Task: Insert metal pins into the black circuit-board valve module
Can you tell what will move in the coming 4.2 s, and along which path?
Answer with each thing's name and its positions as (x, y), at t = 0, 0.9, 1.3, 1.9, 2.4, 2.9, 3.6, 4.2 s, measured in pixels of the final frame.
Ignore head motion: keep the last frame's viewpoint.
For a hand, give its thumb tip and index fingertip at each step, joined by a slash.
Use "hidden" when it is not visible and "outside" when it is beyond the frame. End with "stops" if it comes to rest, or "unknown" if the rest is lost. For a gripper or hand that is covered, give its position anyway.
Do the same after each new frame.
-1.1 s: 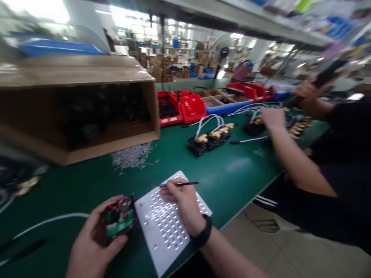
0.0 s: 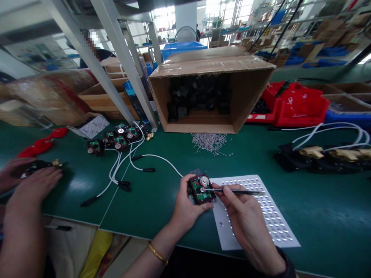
black tweezers: (233, 192) (233, 192) (234, 192) (240, 199) (244, 202) (239, 200) (267, 184) (216, 180)
right hand: (225, 186)/(226, 187) (223, 188)/(222, 189) (222, 187)/(220, 189) (220, 193)/(221, 193) (228, 196)/(226, 195) (223, 195)/(221, 194) (254, 178)/(244, 187) (204, 188)/(209, 181)

